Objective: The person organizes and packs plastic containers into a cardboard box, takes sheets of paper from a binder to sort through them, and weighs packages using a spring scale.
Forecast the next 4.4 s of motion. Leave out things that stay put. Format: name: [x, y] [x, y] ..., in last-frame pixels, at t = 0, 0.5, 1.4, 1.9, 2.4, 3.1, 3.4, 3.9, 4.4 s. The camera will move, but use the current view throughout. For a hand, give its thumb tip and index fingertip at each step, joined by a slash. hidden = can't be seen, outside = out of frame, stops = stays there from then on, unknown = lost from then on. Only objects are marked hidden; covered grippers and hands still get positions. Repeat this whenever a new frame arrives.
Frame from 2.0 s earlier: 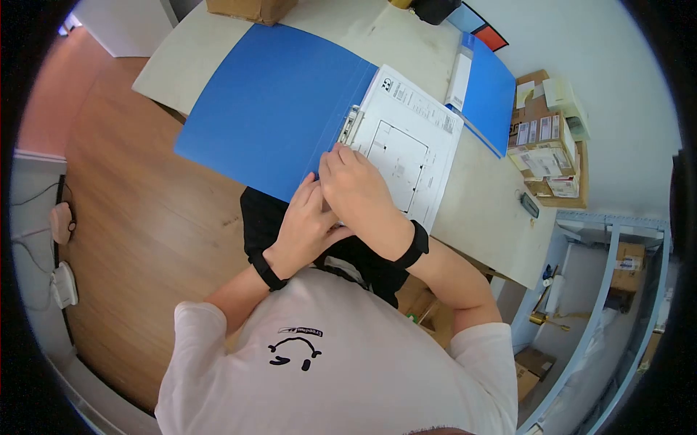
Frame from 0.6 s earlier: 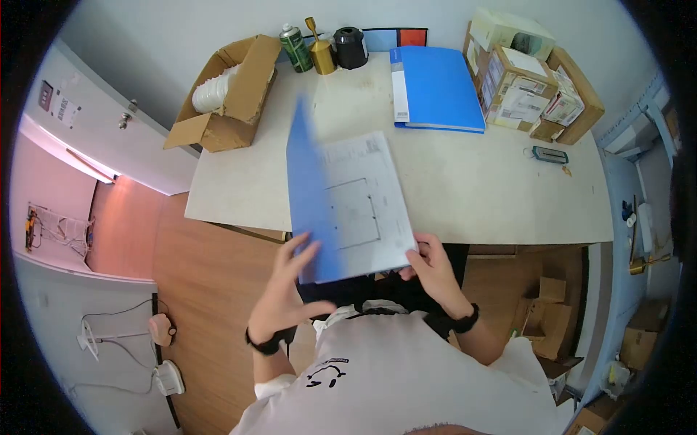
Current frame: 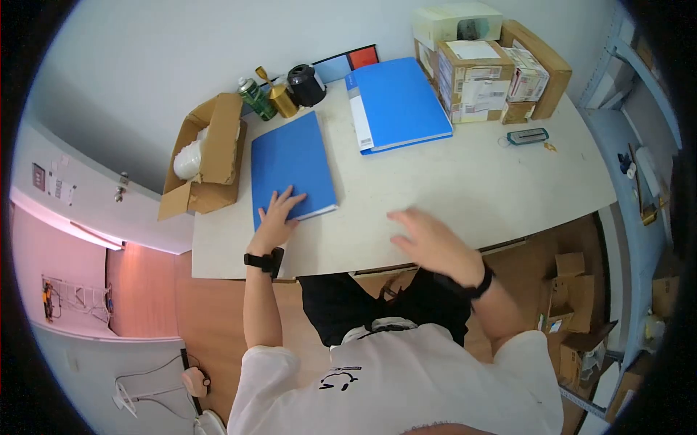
dark blue binder: [292, 169] [280, 136] stops
bright blue binder: [397, 104] [398, 104] [405, 182] [334, 196] [279, 219] [274, 224] [348, 207] stops
document with soldier cover: hidden hidden hidden [382, 191] [357, 202] [355, 199] [351, 195] [408, 190] [411, 194]
left hand: [294, 225]/[305, 198] [353, 216]/[359, 183] [378, 250]/[374, 218] [332, 251]/[336, 250] [322, 263]/[334, 258] [302, 268]/[330, 288] [318, 249]/[309, 235] [429, 257]/[438, 235] [361, 216]/[351, 184]
right hand: [395, 237]/[393, 214] [399, 153]/[397, 120] [402, 272]/[401, 232] [461, 230]/[468, 210] [352, 281]/[342, 241] [366, 250]/[358, 235] [366, 244]/[367, 235] [423, 260]/[431, 257] [414, 244]/[417, 234]

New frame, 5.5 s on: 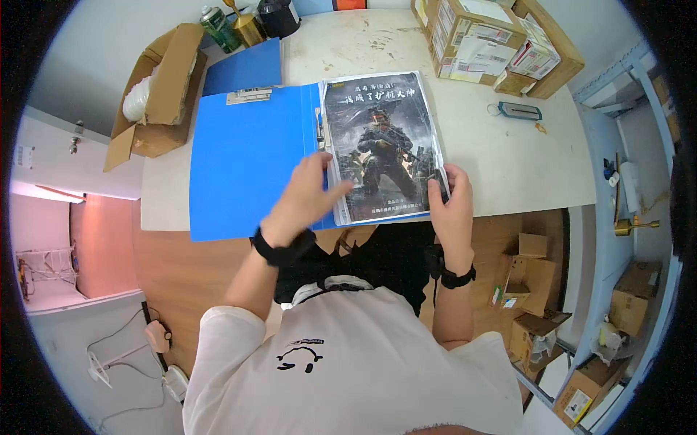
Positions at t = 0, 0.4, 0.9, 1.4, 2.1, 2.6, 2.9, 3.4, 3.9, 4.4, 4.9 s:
bright blue binder: [305, 147] [305, 147] [305, 147] [309, 155] [296, 131] [287, 89] stops
document with soldier cover: [383, 147] [394, 149] [416, 189] [432, 197] [394, 186] [319, 181] [320, 182] [320, 182] [325, 181] stops
left hand: [346, 185]/[327, 158] [359, 215]/[331, 161] [359, 233]/[351, 176] [334, 235]/[333, 189] [314, 181]/[319, 154] [268, 202]/[274, 183] [272, 201]/[276, 183] [276, 202]/[275, 183] [260, 195]/[270, 183] stops
right hand: [433, 182]/[445, 169] [430, 176]/[445, 171] [434, 246]/[440, 235] [466, 249]/[461, 244] [430, 251]/[429, 232] [365, 204]/[366, 203] [373, 205]/[378, 204] [376, 205]/[380, 206] [380, 202]/[382, 204] [383, 189]/[385, 201] [384, 190]/[384, 188]

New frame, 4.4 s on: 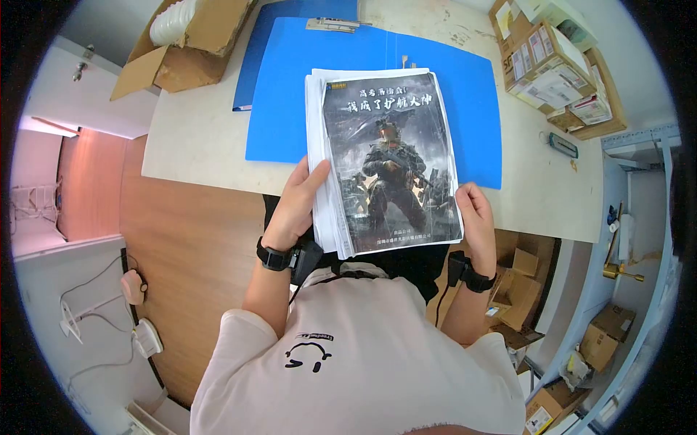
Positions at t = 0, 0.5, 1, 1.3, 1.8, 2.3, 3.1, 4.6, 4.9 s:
right hand: [458, 190]/[455, 201] [456, 190]/[453, 187] [453, 191]/[447, 180] [452, 192]/[447, 183] stops

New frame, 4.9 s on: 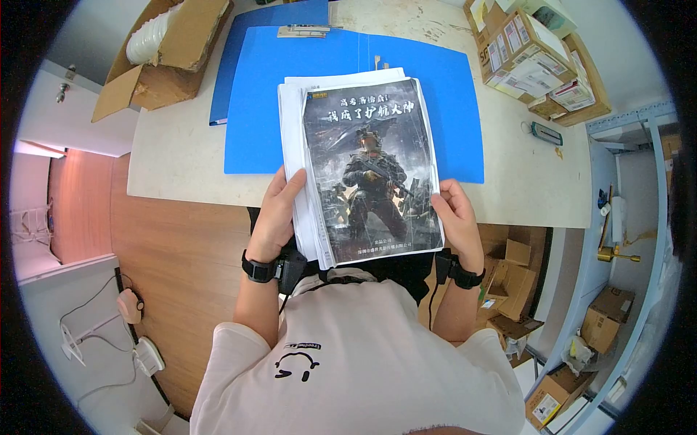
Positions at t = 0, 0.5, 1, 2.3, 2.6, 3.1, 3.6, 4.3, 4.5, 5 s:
document with soldier cover: [371, 172] [372, 172] [373, 171] [373, 172] [373, 171] [373, 171] [374, 171] [475, 147] [458, 145] [454, 149]
right hand: [433, 195]/[430, 193] [432, 194]/[430, 193] [432, 196]/[430, 193] [431, 196]/[430, 193] [432, 196]/[430, 192] [432, 196]/[430, 193] [428, 197]/[428, 192] [511, 181]/[509, 177] [505, 173]/[507, 169] [392, 240]/[407, 228]

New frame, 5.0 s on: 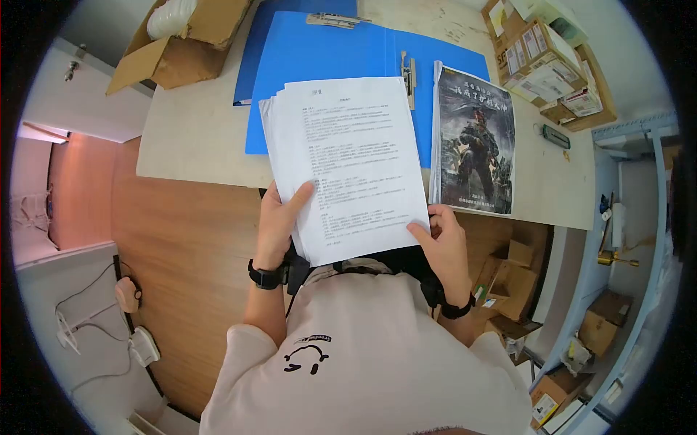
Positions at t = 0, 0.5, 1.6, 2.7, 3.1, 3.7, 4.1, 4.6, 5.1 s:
printed document with title: [351, 169] [356, 169] [480, 144] hidden hidden hidden hidden hidden hidden
printed text pages: hidden hidden [355, 168] [481, 145] [474, 135] [474, 135] [474, 135] [474, 135] hidden
sheet with red handwriting: hidden hidden hidden [349, 170] [347, 169] [358, 171] [365, 174] [374, 178] [480, 139]
left hand: [309, 184]/[304, 171] [295, 178]/[303, 171] [308, 201]/[311, 193] [312, 205]/[315, 195] [304, 209]/[313, 198] [314, 208]/[315, 196] [317, 205]/[315, 194] [309, 202]/[312, 192] [313, 203]/[308, 193]
right hand: [413, 223]/[427, 213] [430, 214]/[431, 214] [518, 196]/[524, 194] [524, 202]/[521, 208] [476, 208]/[479, 207] [417, 222]/[426, 223] [425, 221]/[426, 224] [433, 223]/[429, 221] [517, 196]/[512, 195]

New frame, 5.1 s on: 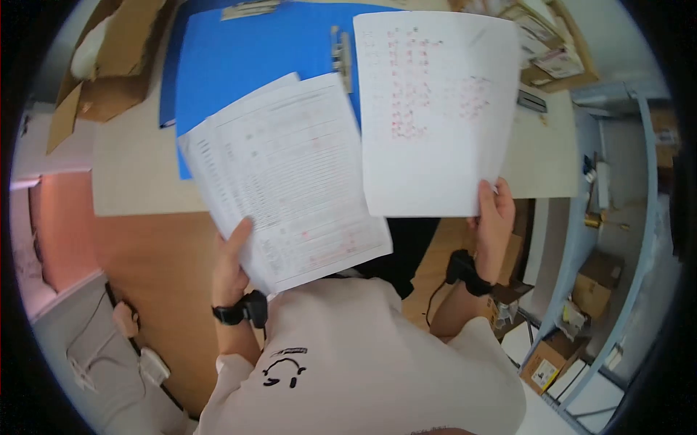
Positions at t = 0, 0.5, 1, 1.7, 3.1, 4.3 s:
printed table form: [292, 183] [298, 182] [297, 180] [413, 120] hidden hidden
sheet with annotated list: hidden hidden hidden [281, 190] [432, 108] [436, 122]
densely printed text pages: hidden hidden hidden hidden [260, 200] [283, 165]
left hand: [248, 221]/[247, 206] [250, 223]/[248, 207] [245, 225]/[243, 212] [250, 235]/[251, 212] [237, 245]/[235, 219] [249, 204]/[245, 189]
right hand: [485, 179]/[479, 177] [448, 195]/[456, 190] [400, 219]/[404, 219] [401, 221]/[405, 219] [482, 169]/[481, 168] [355, 235]/[358, 207]

